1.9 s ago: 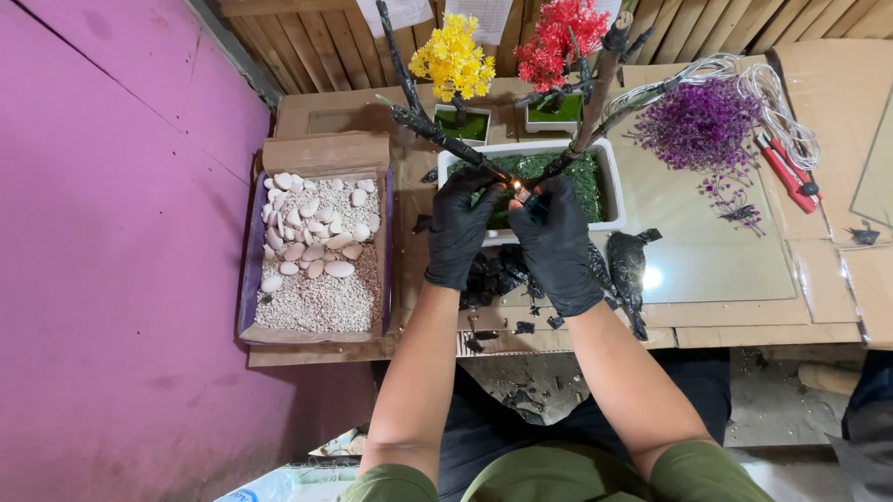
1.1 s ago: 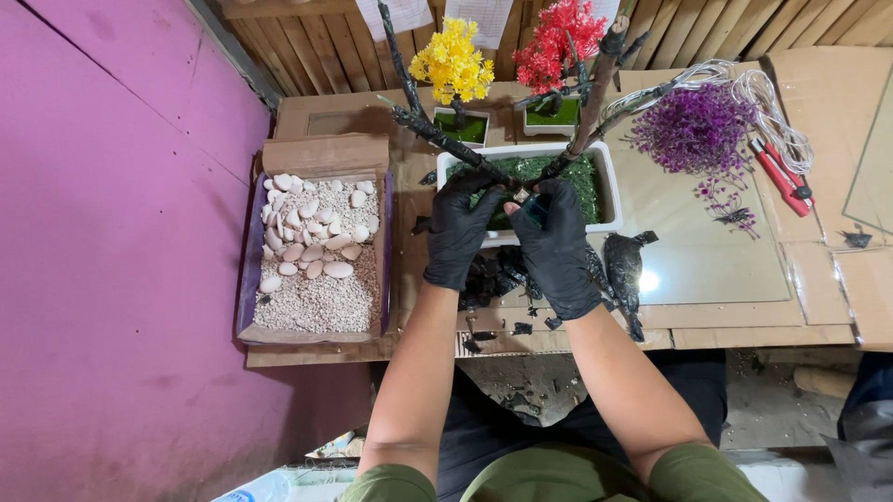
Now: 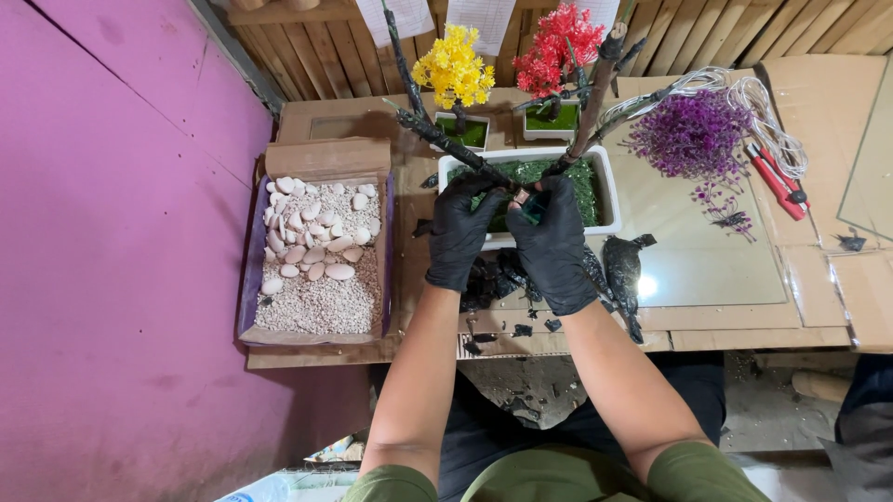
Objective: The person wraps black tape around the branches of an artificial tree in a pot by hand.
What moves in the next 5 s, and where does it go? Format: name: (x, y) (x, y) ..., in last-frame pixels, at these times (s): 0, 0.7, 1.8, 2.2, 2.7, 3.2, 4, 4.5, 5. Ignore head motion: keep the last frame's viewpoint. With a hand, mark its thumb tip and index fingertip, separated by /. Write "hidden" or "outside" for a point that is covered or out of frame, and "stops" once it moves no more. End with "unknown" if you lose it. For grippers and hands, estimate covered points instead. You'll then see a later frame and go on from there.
blue lighter: (527, 205) (526, 206) (593, 270) (610, 295) (577, 306) (539, 268) (479, 209) (510, 217) (644, 312)
left hand: (505, 183)/(498, 173) (505, 184)/(499, 168) (487, 194)/(470, 179) (482, 186)/(474, 175) (434, 204)/(431, 195) (447, 223)/(439, 189) (442, 215)/(439, 186) (445, 214)/(441, 183) (480, 186)/(470, 171)
right hand: (511, 204)/(536, 187) (506, 207)/(533, 193) (565, 264)/(592, 253) (588, 289)/(610, 277) (554, 298)/(568, 292) (471, 206)/(466, 222) (469, 200)/(472, 214) (496, 207)/(499, 221) (625, 307)/(635, 302)

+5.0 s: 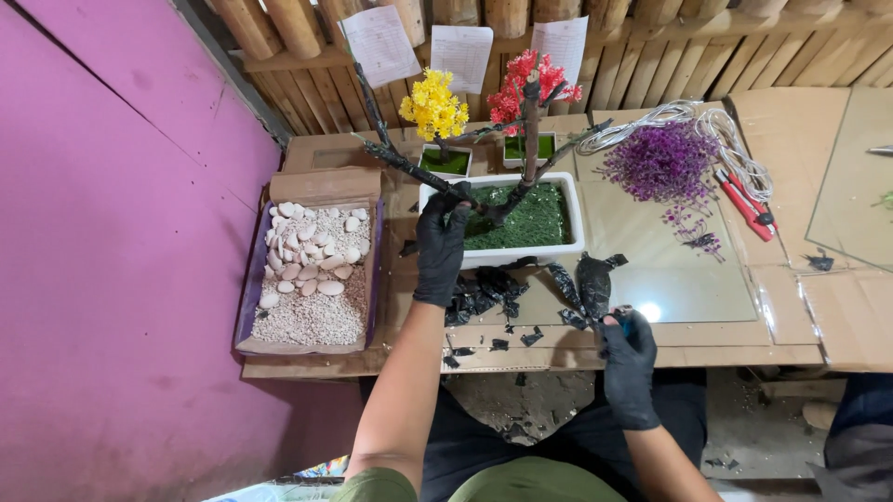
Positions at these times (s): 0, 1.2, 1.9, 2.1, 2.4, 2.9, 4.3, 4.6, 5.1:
blue lighter: (624, 321) (622, 299) (509, 215) (508, 210) (509, 211) (501, 210) (644, 259) (638, 262) (635, 268)
left hand: (466, 202)/(458, 188) (465, 208)/(460, 187) (468, 214)/(458, 190) (465, 214)/(452, 181) (463, 212)/(454, 180) (468, 210)/(455, 182) (435, 333)/(430, 286) (471, 365)/(431, 297) (457, 328)/(412, 284)
right hand: (605, 315)/(616, 312) (600, 294)/(609, 286) (501, 219)/(516, 215) (500, 209)/(520, 211) (505, 218)/(527, 210) (489, 210)/(510, 206) (646, 262)/(662, 243) (638, 257)/(691, 238) (647, 263)/(697, 247)

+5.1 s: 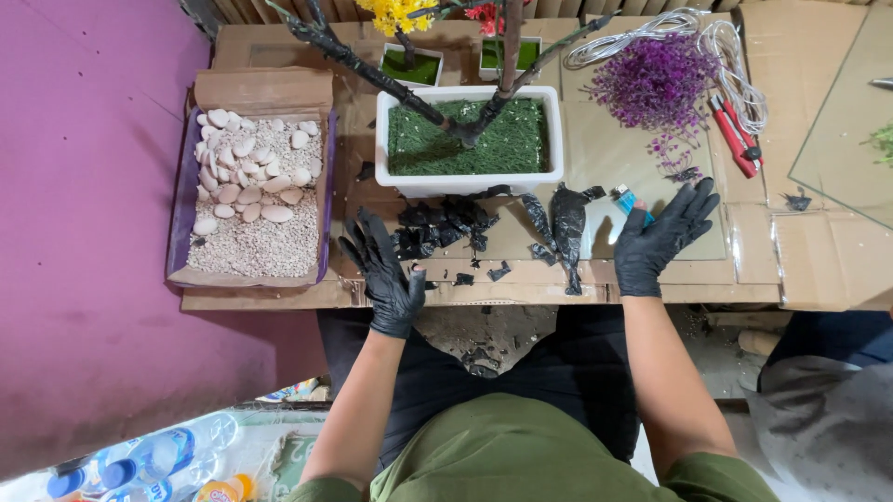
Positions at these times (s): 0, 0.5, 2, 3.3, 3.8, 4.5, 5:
left hand: (428, 267)/(376, 216) (379, 274)/(362, 234) (357, 264)/(380, 240) (376, 256)/(381, 255) (377, 257)/(386, 257) (362, 255)/(378, 242) (364, 255)/(377, 238)
right hand: (637, 198)/(694, 183) (644, 208)/(693, 195) (663, 208)/(683, 185) (667, 213)/(697, 193) (671, 214)/(694, 195) (499, 244)/(509, 229) (493, 215)/(499, 221)

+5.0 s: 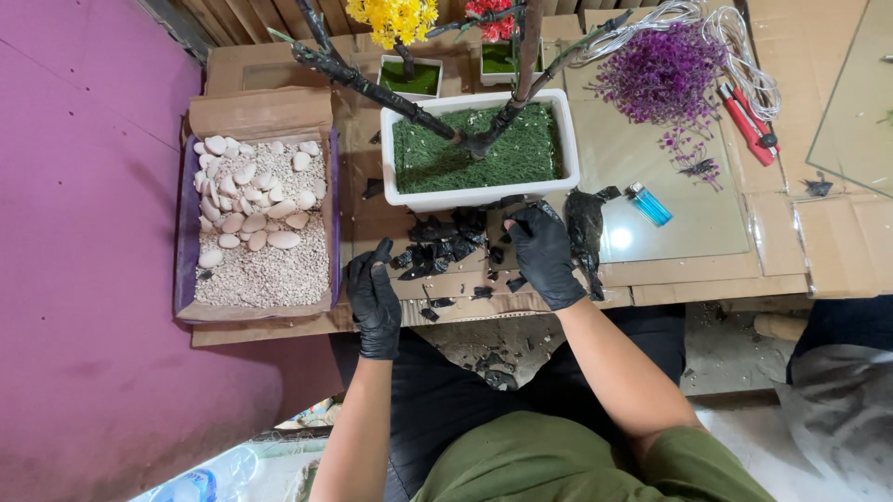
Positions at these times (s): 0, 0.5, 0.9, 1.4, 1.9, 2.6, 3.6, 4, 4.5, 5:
long black tape strip: (505, 202) (505, 202) (508, 201) (540, 248) (528, 286) (534, 275) (504, 290) (509, 276) (496, 259) (502, 246)
left hand: (374, 261)/(386, 242) (371, 262)/(382, 240) (371, 261)/(386, 240) (379, 268)/(385, 245) (500, 254)/(521, 236) (497, 262)/(505, 253) (490, 258)/(499, 252) (450, 245)/(480, 220) (487, 246)/(490, 238) (466, 234)/(472, 232)
right hand: (499, 211)/(506, 216) (507, 219)/(508, 207) (488, 234)/(496, 203) (540, 245)/(545, 239) (527, 286)/(532, 273) (565, 263)/(546, 246) (506, 270)/(502, 268) (514, 261)/(511, 258) (502, 261)/(501, 253) (532, 247)/(531, 247)

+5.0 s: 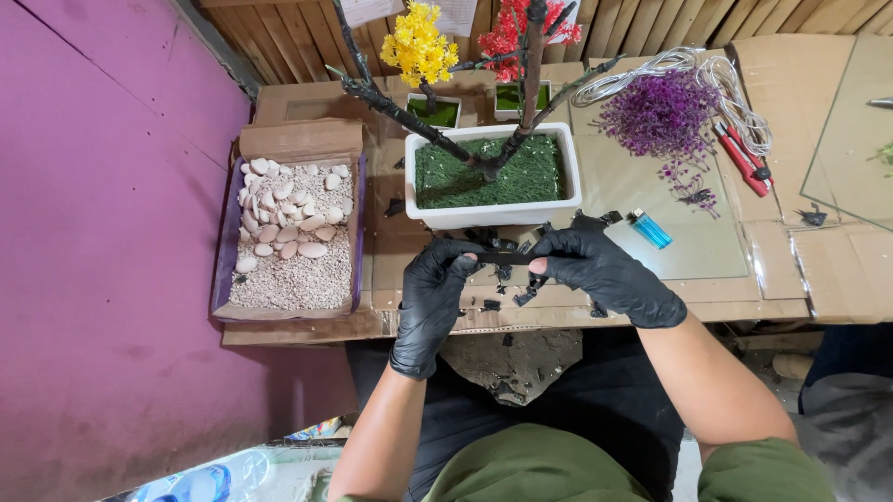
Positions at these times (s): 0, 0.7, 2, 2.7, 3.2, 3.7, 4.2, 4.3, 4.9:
long black tape strip: (504, 258) (508, 250) (531, 287) (526, 287) (535, 285) (545, 255) (523, 256) (526, 257) (511, 249)
left hand: (474, 251)/(479, 249) (431, 247)/(436, 247) (449, 304)/(452, 306) (441, 305)/(446, 305) (456, 295)/(459, 295) (467, 245)/(472, 252) (521, 239)/(522, 245) (520, 244)/(521, 252) (510, 256)/(499, 214)
right hand: (534, 266)/(533, 266) (593, 249)/(587, 256) (641, 259)/(641, 255) (642, 264)/(645, 258) (656, 267)/(661, 262) (654, 260)/(657, 255) (524, 269)/(551, 225) (523, 255)/(540, 221) (525, 248)/(525, 248)

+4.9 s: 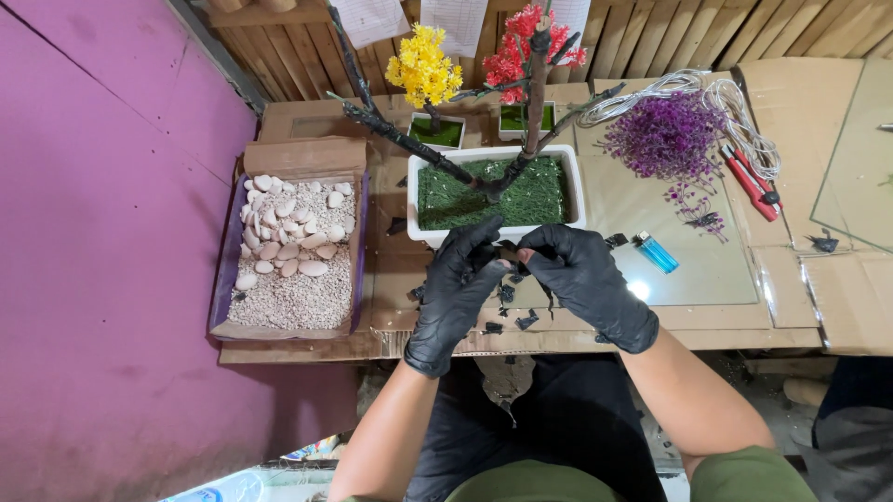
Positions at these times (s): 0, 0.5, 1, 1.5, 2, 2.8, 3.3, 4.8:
long black tape strip: (509, 254) (493, 228) (482, 201) (489, 196) (497, 191) (494, 186) (497, 179) (507, 187)
left hand: (508, 260)/(498, 219) (477, 220)/(481, 213) (459, 190)/(463, 184) (469, 172)/(472, 170) (474, 175)/(475, 171) (485, 180)/(485, 173) (477, 176)/(476, 170) (476, 177)/(470, 163)
right hand: (524, 253)/(524, 253) (504, 231)/(502, 225) (502, 203)/(502, 196) (501, 189)/(510, 182) (514, 182)/(522, 178) (510, 164)/(515, 163) (513, 156)/(513, 156) (531, 180)/(524, 175)

